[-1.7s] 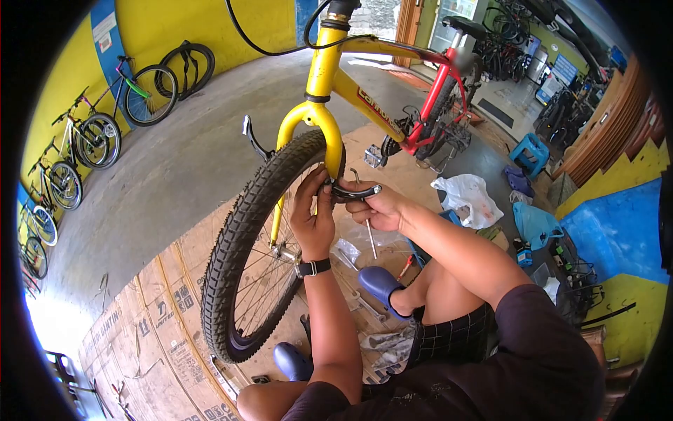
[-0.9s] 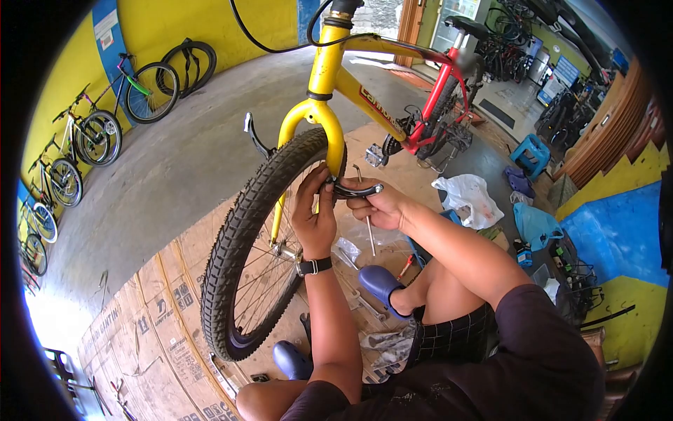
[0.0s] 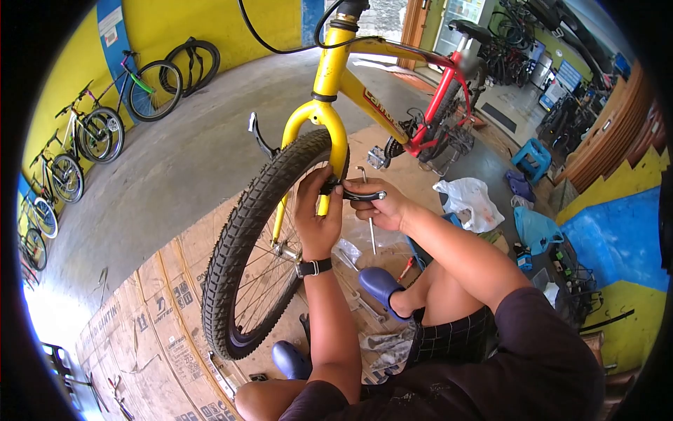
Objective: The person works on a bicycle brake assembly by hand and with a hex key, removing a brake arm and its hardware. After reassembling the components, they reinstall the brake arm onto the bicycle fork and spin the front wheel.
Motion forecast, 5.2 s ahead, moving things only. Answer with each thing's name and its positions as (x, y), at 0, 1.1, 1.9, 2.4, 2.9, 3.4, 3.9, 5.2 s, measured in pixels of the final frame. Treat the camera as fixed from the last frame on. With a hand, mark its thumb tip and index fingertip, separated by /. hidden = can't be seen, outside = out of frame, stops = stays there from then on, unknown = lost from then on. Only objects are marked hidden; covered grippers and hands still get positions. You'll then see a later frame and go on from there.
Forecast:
silver hex key: (371, 232) (372, 234) (362, 211) (353, 219) (353, 216) (352, 217) (353, 216) (368, 211)
black brake pad with threaded post: (329, 186) (321, 183) (314, 191) (315, 193) (318, 194) (318, 195) (320, 195) (324, 197)
left hand: (336, 188)/(330, 171) (329, 180)/(321, 169) (303, 194)/(304, 176) (301, 196)/(308, 174) (304, 198)/(310, 176) (303, 199)/(310, 177) (305, 198)/(312, 177) (307, 200)/(316, 173)
right hand: (348, 180)/(346, 188) (351, 182)/(346, 189) (360, 209)/(344, 195) (351, 219)/(335, 208) (352, 219)/(336, 205) (354, 220)/(337, 208) (346, 215)/(338, 201) (356, 210)/(349, 201)

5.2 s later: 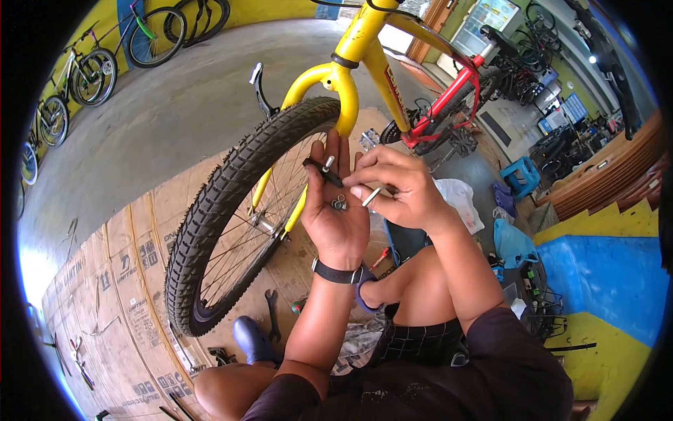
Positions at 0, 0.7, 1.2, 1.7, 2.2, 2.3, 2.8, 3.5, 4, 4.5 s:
silver hex key: (372, 196) (360, 202) (377, 171) (374, 173) (383, 174) (383, 175) (381, 182) (364, 207) (362, 208) (356, 220)
small metal washers and nut: (339, 203) (344, 206) (344, 207) (352, 209) (350, 209) (353, 209) (346, 206) (336, 205) (335, 205) hidden
left hand: (305, 171)/(320, 142) (307, 172)/(321, 141) (307, 172)/(318, 142) (319, 173)/(330, 143) (320, 172)/(330, 142) (321, 174)/(333, 142) (307, 174)/(318, 145) (290, 181)/(299, 145) (291, 181)/(299, 146) (304, 182)/(307, 145)
right hand: (359, 192)/(354, 181) (357, 203)/(354, 190) (365, 167)/(364, 154) (361, 165)/(361, 153) (360, 168)/(357, 152) (357, 170)/(354, 154) (361, 192)/(357, 172) (357, 208)/(354, 193) (350, 213)/(345, 199) (357, 218)/(348, 201)

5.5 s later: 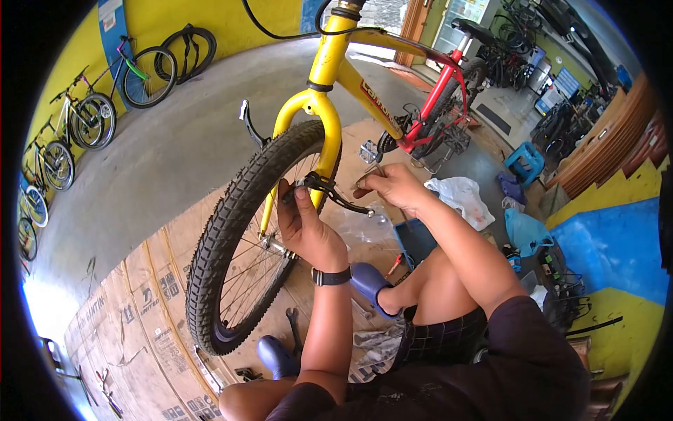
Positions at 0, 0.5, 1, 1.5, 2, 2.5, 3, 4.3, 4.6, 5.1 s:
black curved brake arm: (342, 201) (342, 201) (342, 201) (324, 202) (334, 202) (343, 203) stops
silver hex key: (367, 176) (361, 175) (362, 168) (345, 235) (350, 236) (357, 236) (361, 237) (358, 237) (355, 233) (352, 235)
black brake pad with threaded post: (296, 188) (308, 175) (326, 177) hidden hidden hidden hidden hidden hidden hidden
left hand: (300, 191)/(285, 180) (318, 182)/(297, 169) (325, 185)/(326, 171) (333, 184)/(343, 169) (330, 185)/(338, 167) (331, 185)/(340, 167) (336, 184)/(343, 166) (325, 185)/(349, 170) stops
right hand: (363, 183)/(359, 189) (355, 184)/(351, 192) (353, 177)/(349, 188) (320, 174)/(316, 196) (335, 180)/(324, 192) (338, 183)/(331, 195) (339, 186)/(331, 192) (340, 189)/(331, 196) (335, 190)/(333, 195) (336, 190)/(327, 188)

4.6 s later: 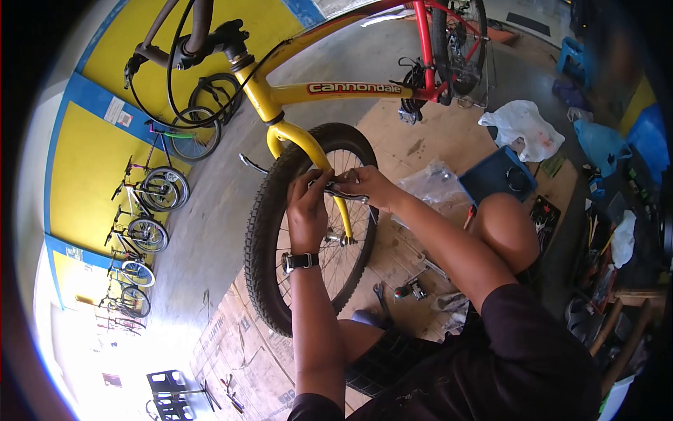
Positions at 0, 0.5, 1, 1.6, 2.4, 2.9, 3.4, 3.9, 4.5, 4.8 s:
black curved brake arm: (346, 196) (346, 196) (346, 196) (346, 196) (347, 196) (347, 196) (347, 196) (348, 196) (336, 188) (319, 175)
silver hex key: (370, 216) (369, 218) (370, 220) (369, 225) (366, 230) (363, 233) (363, 232) (365, 232) (371, 174) (363, 193)
left hand: (317, 193)/(330, 173) (317, 194)/(328, 173) (318, 192)/(328, 172) (319, 192)/(326, 173) (319, 192)/(325, 174) (318, 191)/(325, 174) (320, 188)/(325, 173) (322, 186)/(326, 173) (306, 188)/(305, 177) (299, 189)/(305, 178)
right hand: (335, 187)/(341, 190) (337, 187)/(334, 185) (338, 187)/(334, 187) (338, 185)/(338, 192) (338, 181)/(338, 198) (339, 180)/(339, 198) (341, 177)/(339, 195) (338, 181)/(338, 199) (355, 179)/(344, 187) (329, 163)/(332, 171)

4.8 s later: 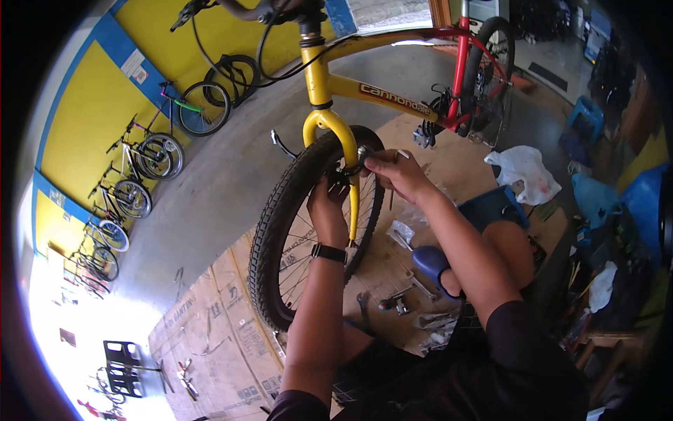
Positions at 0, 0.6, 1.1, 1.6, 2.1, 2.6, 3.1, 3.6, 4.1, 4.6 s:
black curved brake arm: (354, 168) (348, 166) (351, 162) (357, 165) (363, 169) (368, 179) (372, 190) (370, 187) (369, 185) (372, 177)
silver hex key: (392, 196) (387, 182) (379, 175) (379, 152) (387, 159) (376, 157) (375, 160) (374, 163) (372, 166) hidden
left hand: (328, 179)/(333, 170) (325, 183)/(333, 173) (358, 176)/(334, 173) (366, 173)/(331, 168) (366, 177)/(332, 167) (371, 186)/(334, 166) (367, 195)/(339, 166) (377, 195)/(337, 165) (377, 191)/(335, 165) (375, 182)/(333, 165)
right hand: (368, 159)/(366, 169) (358, 156)/(349, 137) (358, 152)/(355, 138) (369, 162)/(359, 158) (368, 172)/(359, 165) (363, 170)/(365, 178) (364, 179)/(365, 191) (365, 180)/(367, 186) (363, 179)/(367, 186) (369, 175)/(367, 176)

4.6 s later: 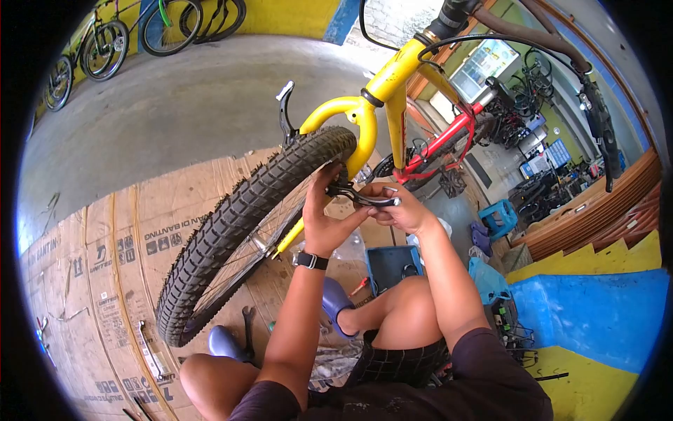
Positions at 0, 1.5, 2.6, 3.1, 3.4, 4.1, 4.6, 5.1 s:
black curved brake arm: (367, 201) (345, 161) (346, 162) (346, 165) (349, 163) (346, 166) stops
black brake pad with threaded post: (340, 181) (320, 166) stops
left hand: (370, 209)/(335, 166) (337, 199)/(311, 172) (341, 184)/(315, 172) stops
right hand: (368, 199)/(358, 197) (362, 145)/(358, 145) (364, 144)/(359, 151) (366, 146)/(366, 136) (368, 151)/(359, 140) (363, 148)/(358, 150) stops

